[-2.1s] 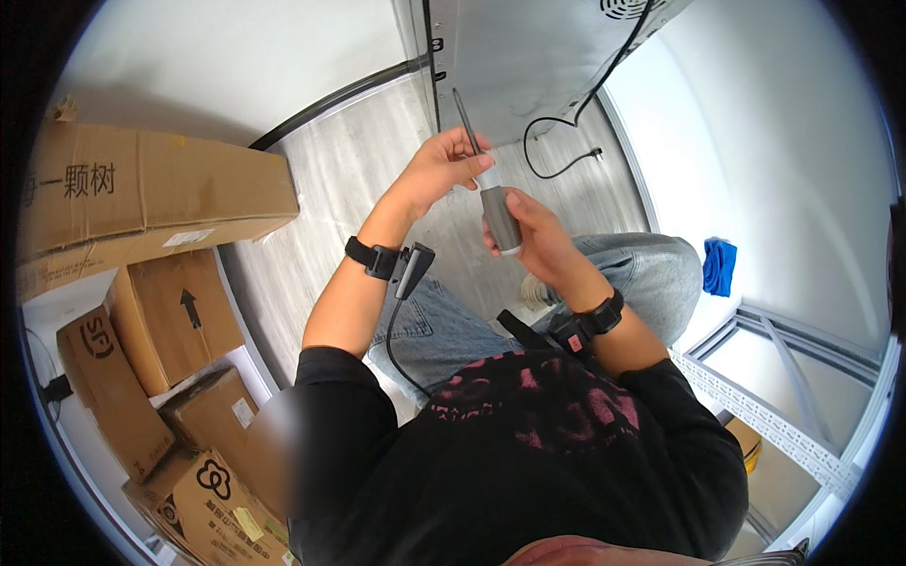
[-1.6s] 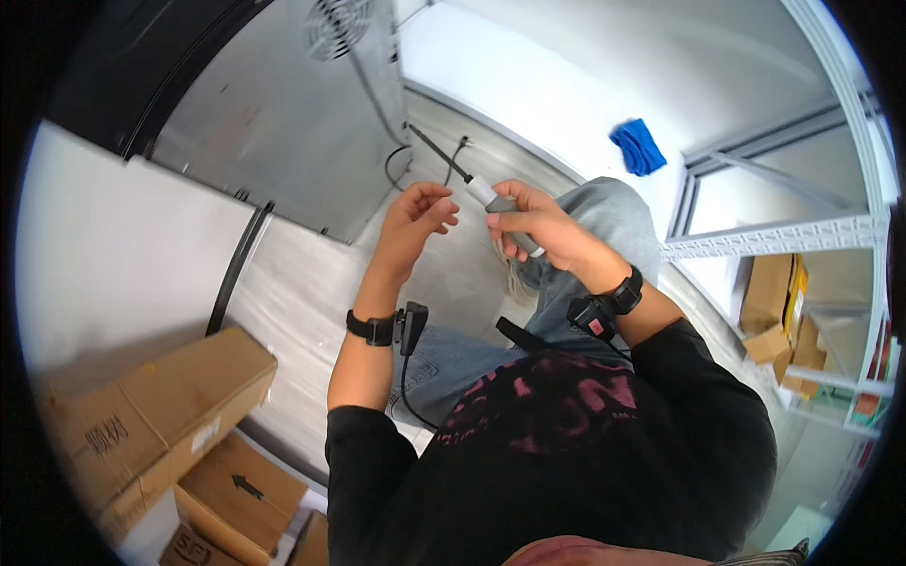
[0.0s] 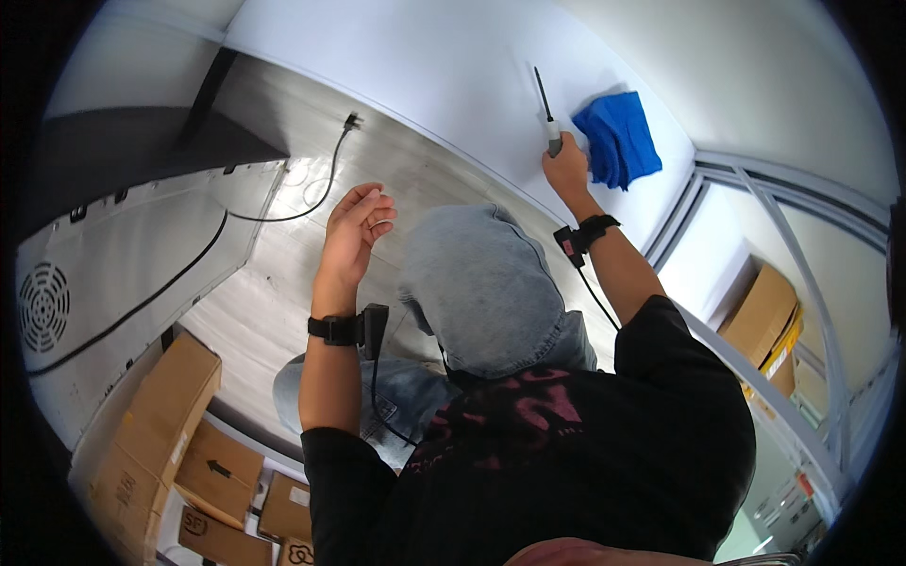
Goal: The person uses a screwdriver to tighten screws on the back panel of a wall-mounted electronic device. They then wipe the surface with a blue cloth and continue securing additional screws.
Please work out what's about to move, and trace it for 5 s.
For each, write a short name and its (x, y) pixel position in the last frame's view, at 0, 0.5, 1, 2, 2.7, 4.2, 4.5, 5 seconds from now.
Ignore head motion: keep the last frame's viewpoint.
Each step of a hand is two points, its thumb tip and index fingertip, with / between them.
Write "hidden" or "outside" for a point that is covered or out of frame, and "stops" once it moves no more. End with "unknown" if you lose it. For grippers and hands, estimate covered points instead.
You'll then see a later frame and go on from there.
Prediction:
gray-handled screwdriver: (552, 127) (496, 52) (136, 219) (92, 255) (91, 250) (91, 273) (90, 286) (92, 268)
left hand: (372, 192)/(380, 186) (287, 220)/(294, 210) (75, 243)/(95, 189) unknown
right hand: (547, 150)/(556, 136) (483, 84)/(484, 70) (181, 265)/(151, 190) (114, 306)/(100, 256) (121, 325)/(97, 252) (123, 371)/(104, 296) (115, 364)/(105, 310) (115, 342)/(112, 300)

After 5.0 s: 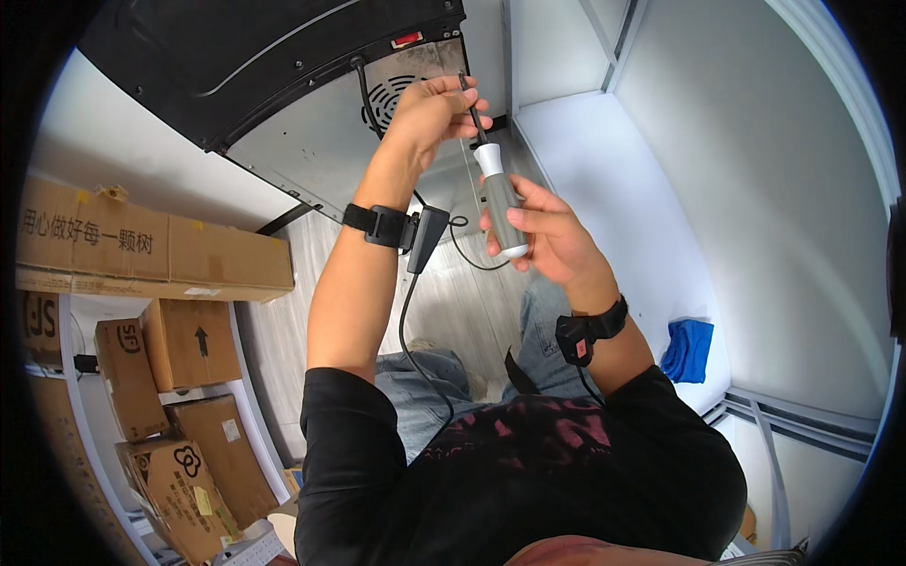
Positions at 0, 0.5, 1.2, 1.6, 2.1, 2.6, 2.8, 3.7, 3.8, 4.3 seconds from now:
gray-handled screwdriver: (490, 164) (496, 161) (503, 164) (507, 166) (512, 169) (500, 167) (494, 163) stops
left hand: (475, 90)/(476, 86) (474, 93)/(475, 85) (453, 67)/(474, 81) (459, 71)/(472, 80) (455, 73)/(469, 82) (444, 79)/(475, 84) (447, 81)/(474, 83) (465, 87)/(475, 83) stops
right hand: (512, 208)/(483, 188) (511, 209)/(498, 180) (504, 216)/(517, 181) (508, 217)/(520, 182) (512, 221)/(524, 186) (502, 217)/(511, 183) (498, 212)/(508, 179) (510, 195)/(498, 175) (515, 196)/(490, 178) (518, 188)/(482, 183)

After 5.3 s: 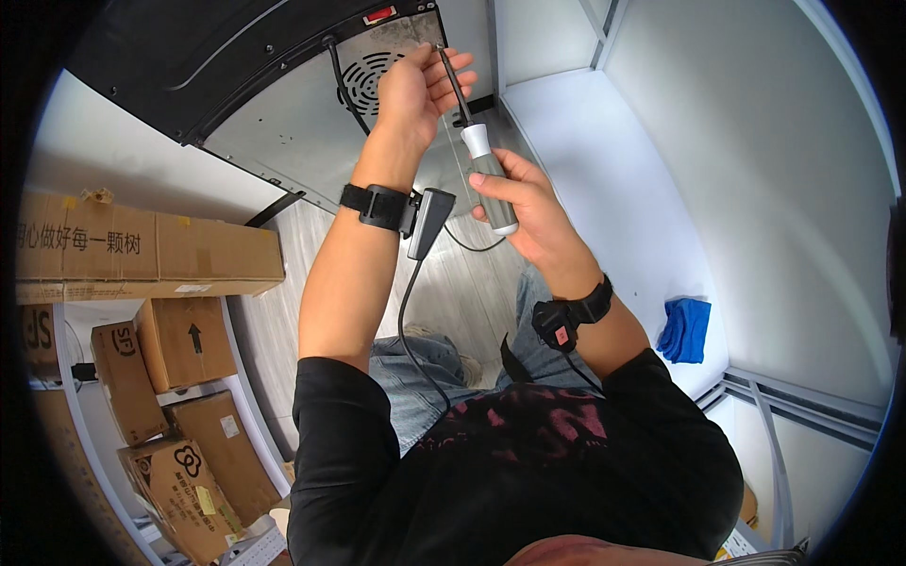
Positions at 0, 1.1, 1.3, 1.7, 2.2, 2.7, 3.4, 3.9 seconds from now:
gray-handled screwdriver: (476, 143) (595, 192) (634, 207) (626, 247) (619, 247) (644, 215) (490, 179) (491, 164)
small metal screw: (436, 48) (539, 129) (588, 201) hidden hidden hidden hidden hidden
left hand: (423, 50)/(453, 53) (539, 135)/(548, 137) (585, 201)/(586, 203) (605, 260)/(606, 259) (593, 262)/(595, 253) (524, 242)/(528, 237) (451, 117)/(470, 113) (463, 95)/(475, 88)
right hand: (476, 174)/(472, 156) (598, 216)/(594, 202) (629, 227)/(631, 216) (610, 259)/(625, 253) (612, 258)/(626, 252) (631, 223)/(639, 219) (509, 208)/(504, 191) (504, 194)/(507, 181)

